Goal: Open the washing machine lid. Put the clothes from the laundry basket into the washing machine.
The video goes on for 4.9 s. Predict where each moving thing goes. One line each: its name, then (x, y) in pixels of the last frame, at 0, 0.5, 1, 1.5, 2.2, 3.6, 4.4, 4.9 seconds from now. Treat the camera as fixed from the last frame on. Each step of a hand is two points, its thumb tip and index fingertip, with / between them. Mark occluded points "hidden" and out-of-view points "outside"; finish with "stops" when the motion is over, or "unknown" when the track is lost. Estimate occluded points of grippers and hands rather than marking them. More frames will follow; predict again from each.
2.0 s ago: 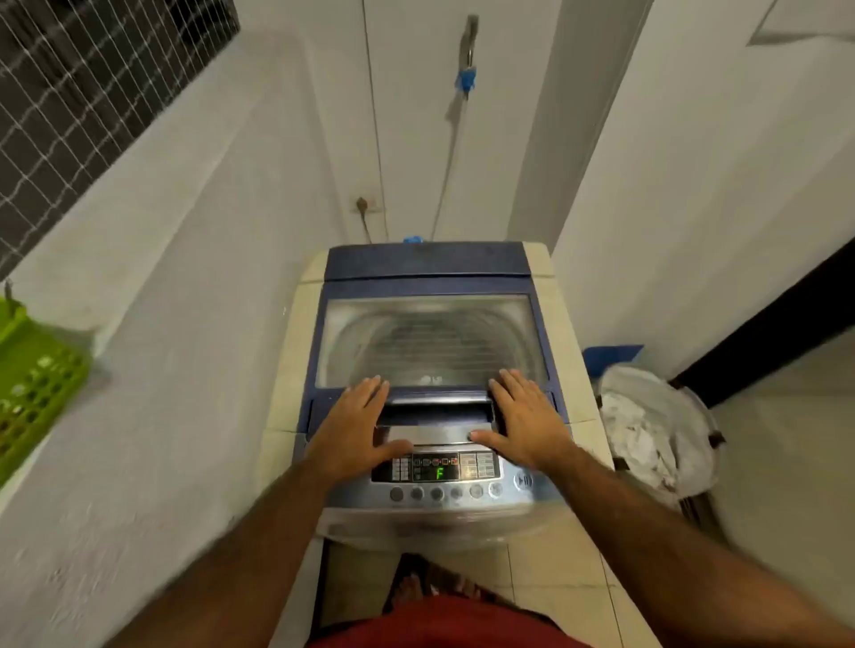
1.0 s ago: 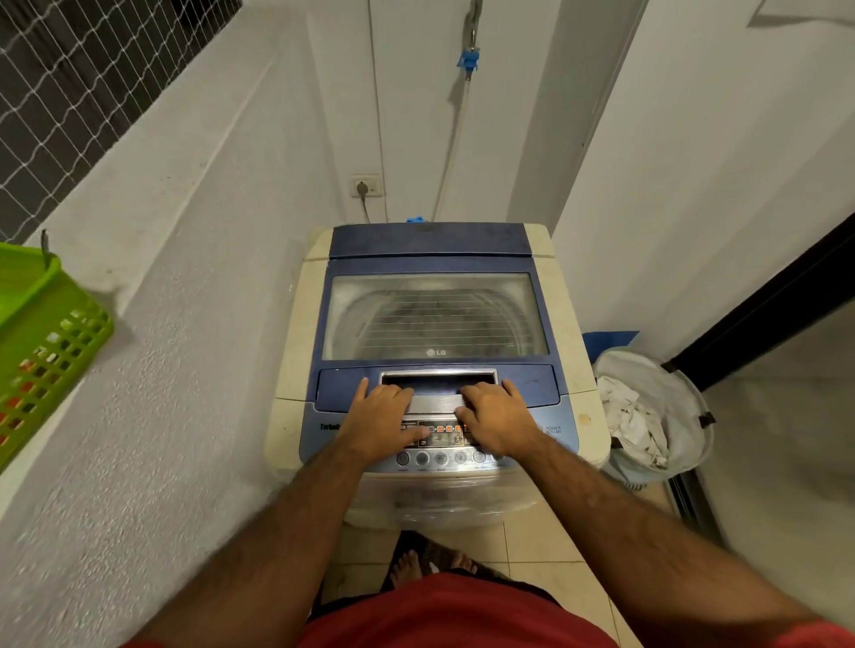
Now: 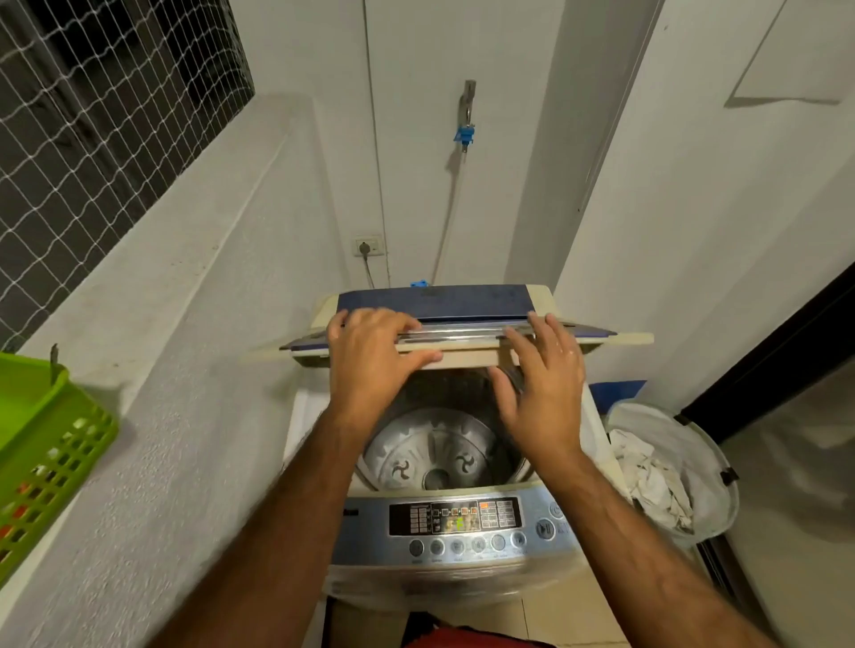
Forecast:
washing machine lid: (452, 341) (445, 286) (437, 257) (436, 252) (458, 252) stops
left hand: (440, 346)/(415, 319) (438, 297)/(411, 238) (425, 262)/(409, 178) (424, 250)/(410, 171) (495, 330)/(460, 272) (736, 509)/(718, 481) (691, 465)/(671, 455) (663, 476)/(648, 472)
right hand: (493, 366)/(507, 331) (480, 315)/(502, 227) (469, 273)/(486, 186) (469, 265)/(481, 178) (554, 367)/(585, 308) (766, 550)/(766, 537) (684, 487)/(686, 482) (659, 479)/(658, 484)

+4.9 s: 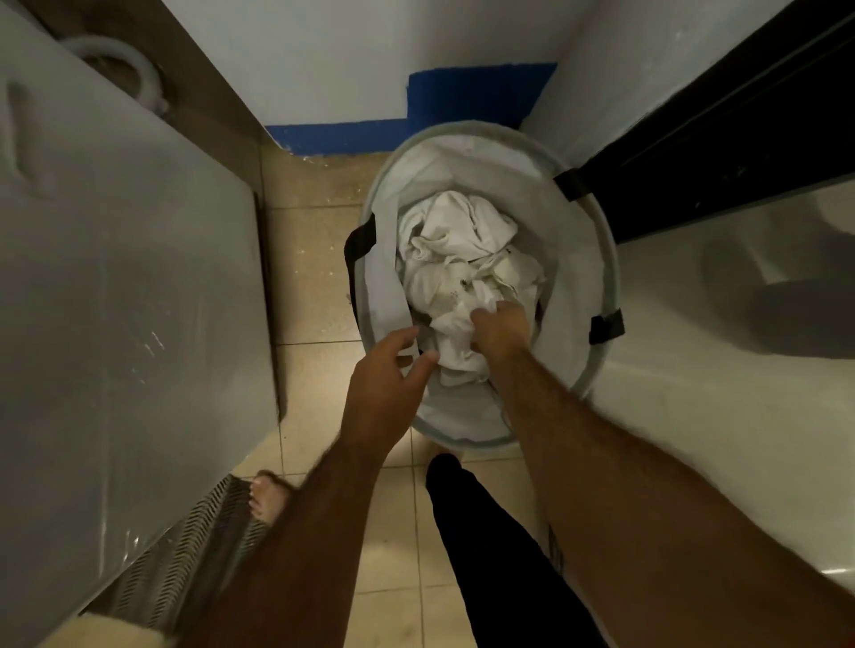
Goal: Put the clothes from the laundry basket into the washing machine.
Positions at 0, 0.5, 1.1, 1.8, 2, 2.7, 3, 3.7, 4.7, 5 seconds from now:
white garment: (464, 327) (543, 299) hidden hidden hidden hidden outside outside outside outside
left hand: (433, 350)/(418, 328) (330, 387)/(353, 387) unknown
right hand: (473, 315)/(475, 316) (748, 260)/(692, 251) unknown

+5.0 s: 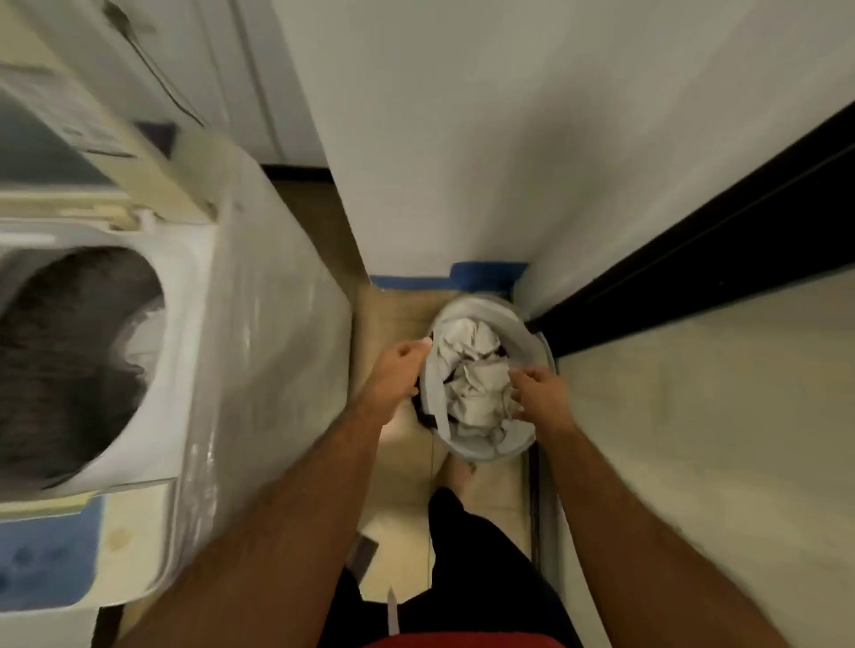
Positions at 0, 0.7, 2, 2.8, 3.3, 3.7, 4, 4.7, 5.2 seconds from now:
cream garment with dark marks: (481, 378) (481, 378) (488, 379) (298, 306) (113, 318) (172, 348) (88, 367) (134, 371) (134, 371)
left hand: (431, 339)/(435, 353) (471, 377)/(475, 383) (464, 348)/(465, 350) (211, 341)/(208, 308) outside outside outside (60, 297)/(83, 309) (453, 347)/(455, 355)
right hand: (508, 372)/(507, 381) (473, 395)/(488, 359) (502, 345)/(498, 340) (211, 269)/(208, 307) outside outside/(27, 377) outside (194, 307)/(191, 312) (508, 384)/(504, 389)

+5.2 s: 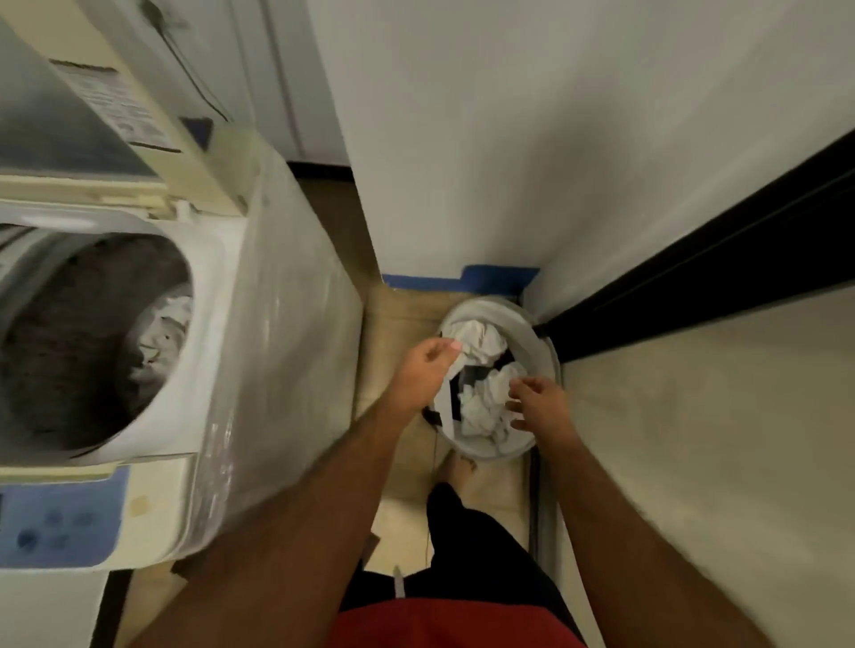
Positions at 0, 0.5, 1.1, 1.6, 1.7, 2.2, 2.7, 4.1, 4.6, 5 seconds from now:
white garment: (476, 341) (476, 341) (474, 335) (485, 343) (491, 351) (501, 351) (461, 330) (339, 81) (132, 245) (13, 283)
left hand: (461, 343)/(462, 351) (483, 374)/(483, 381) (466, 345)/(471, 352) (457, 347)/(465, 363) (463, 343)/(477, 356) (485, 353)/(486, 343) (403, 234)/(456, 283) (103, 116)/(291, 133) outside/(80, 241) outside
right hand: (511, 382)/(508, 387) (496, 403)/(499, 407) (472, 352)/(497, 330) (503, 348)/(493, 345) (508, 347)/(498, 343) (540, 336)/(546, 326) (477, 306)/(491, 284) (358, 16)/(317, 32) (32, 247)/(80, 206) outside

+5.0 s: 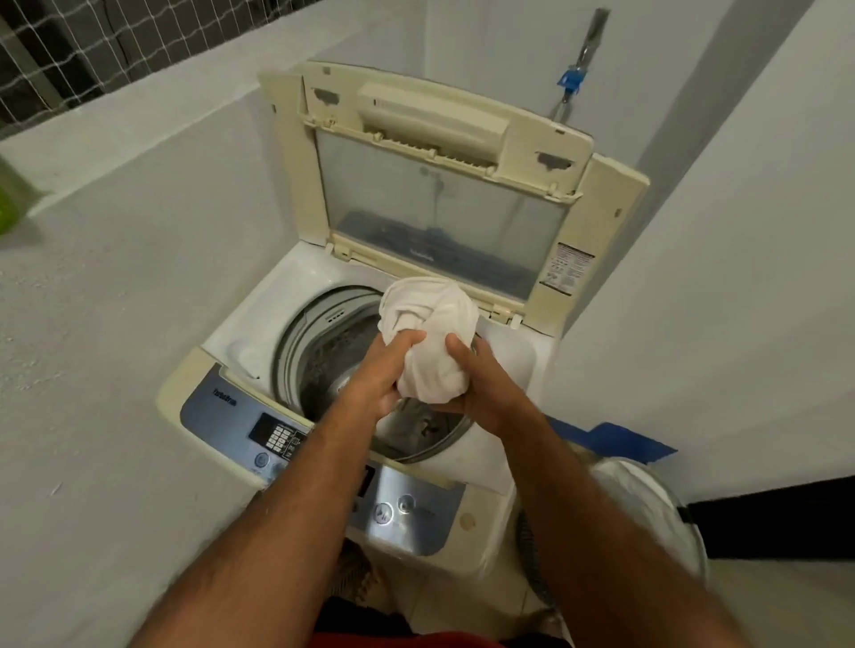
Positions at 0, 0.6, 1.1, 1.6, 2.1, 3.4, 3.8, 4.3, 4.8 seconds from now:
white garment: (429, 334) (405, 405) (399, 384) stops
white garment: (610, 576) (610, 576) (610, 576) (610, 576) (610, 576) (628, 548) (619, 538) (618, 550) (686, 527)
left hand: (428, 331)/(419, 324) (385, 369)/(371, 393) (396, 336)/(397, 346) (574, 362)/(567, 372) (719, 498)/(711, 504) (608, 516)/(602, 532) (614, 514)/(621, 522) (607, 515)/(604, 523) (684, 497)/(676, 499)
right hand: (447, 336)/(438, 328) (398, 382)/(388, 403) (416, 347)/(417, 364) (613, 397)/(605, 411) (749, 539)/(752, 555) (648, 548)/(641, 540) (642, 527)/(639, 529) (644, 527)/(631, 527) (730, 511)/(697, 508)

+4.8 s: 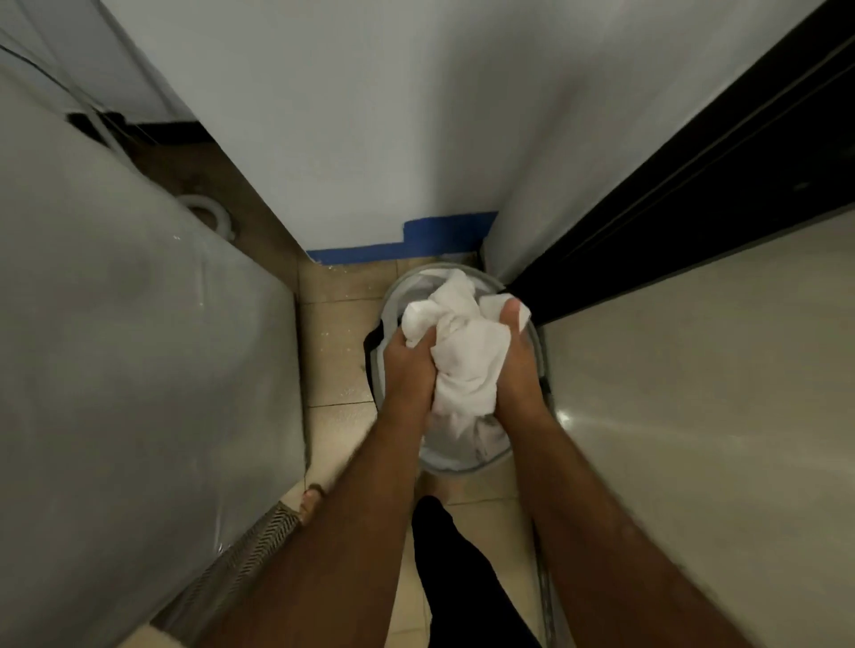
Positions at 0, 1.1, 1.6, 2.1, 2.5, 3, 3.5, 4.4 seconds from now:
white garment: (465, 347) hidden outside outside outside outside outside hidden

